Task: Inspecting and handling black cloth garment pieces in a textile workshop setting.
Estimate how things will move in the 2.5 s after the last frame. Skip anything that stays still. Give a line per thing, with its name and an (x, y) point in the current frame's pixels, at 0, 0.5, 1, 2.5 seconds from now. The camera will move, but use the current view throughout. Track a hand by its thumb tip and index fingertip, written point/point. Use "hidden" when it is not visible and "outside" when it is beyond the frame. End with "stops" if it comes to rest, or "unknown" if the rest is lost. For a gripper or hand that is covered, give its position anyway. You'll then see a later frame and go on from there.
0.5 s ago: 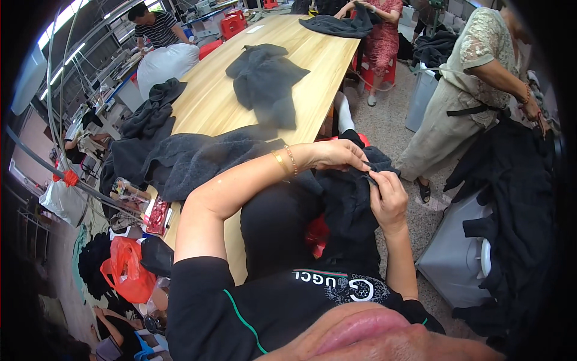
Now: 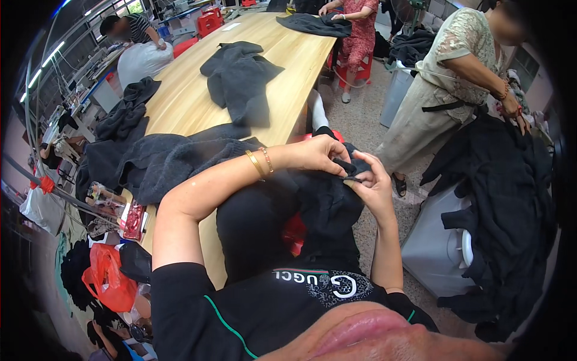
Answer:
black cloth garment piece: (329, 194) (340, 192) (334, 197) (287, 148)
left hand: (344, 175)/(348, 166) (342, 171)/(342, 165) (343, 168)/(343, 162) (88, 63)/(92, 57)
right hand: (351, 178)/(359, 155) (349, 181)/(355, 169) (347, 176)/(355, 172) (377, 182)/(376, 173)

